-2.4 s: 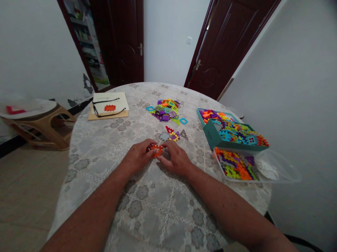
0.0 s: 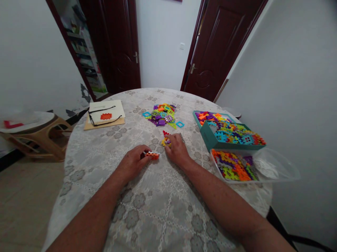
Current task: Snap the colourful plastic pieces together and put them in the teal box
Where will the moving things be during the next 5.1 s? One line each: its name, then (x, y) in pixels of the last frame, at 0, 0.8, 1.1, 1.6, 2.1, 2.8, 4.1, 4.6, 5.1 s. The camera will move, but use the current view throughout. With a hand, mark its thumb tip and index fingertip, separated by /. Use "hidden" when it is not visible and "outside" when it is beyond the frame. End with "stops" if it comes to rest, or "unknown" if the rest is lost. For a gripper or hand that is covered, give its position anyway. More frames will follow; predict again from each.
yellow plastic piece: (165, 141) (154, 152) (153, 152) (152, 151) (151, 151) (149, 151) (152, 151) (155, 152) (159, 154)
red triangle piece: (165, 133) (165, 133) (165, 133) (165, 133) (165, 133) (165, 133) (200, 145) hidden hidden
purple triangle piece: (173, 139) (173, 139) (173, 139) (174, 143) (174, 141) (169, 135) (200, 149) hidden hidden
right hand: (168, 146)/(166, 137) (163, 148)/(157, 143) (177, 142)/(176, 135) (181, 141)/(180, 138) (178, 144)/(178, 140) (174, 136)/(174, 134) (206, 153)/(206, 151) (244, 164)/(244, 160) (225, 165)/(221, 163)

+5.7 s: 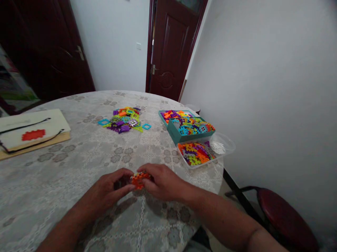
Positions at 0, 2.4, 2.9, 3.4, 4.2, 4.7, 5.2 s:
pile of colourful plastic pieces: (124, 120) (124, 120) (130, 124) (130, 134) (137, 152) (133, 151) (133, 151)

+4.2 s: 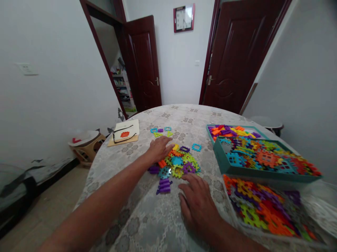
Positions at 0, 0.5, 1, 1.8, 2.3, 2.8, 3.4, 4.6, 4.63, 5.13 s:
pile of colourful plastic pieces: (175, 164) (172, 161) (172, 161) (174, 165) (179, 166) (177, 165) (176, 169) (170, 168) (170, 168) (164, 168)
left hand: (173, 145)/(172, 139) (164, 133)/(158, 127) (174, 135)/(174, 132) (168, 148)/(167, 147) (171, 155)/(173, 150) (199, 154)/(198, 143) (191, 161)/(190, 153) (159, 174)/(161, 171) (158, 174)/(160, 171) (148, 169)/(150, 160)
right hand: (186, 197)/(178, 190) (187, 195)/(179, 180) (188, 198)/(178, 181) (183, 194)/(180, 186) (181, 194)/(177, 187) (179, 195)/(174, 188) (179, 196)/(175, 190) (185, 192)/(179, 185) (185, 192)/(180, 185) (165, 181)/(162, 175)

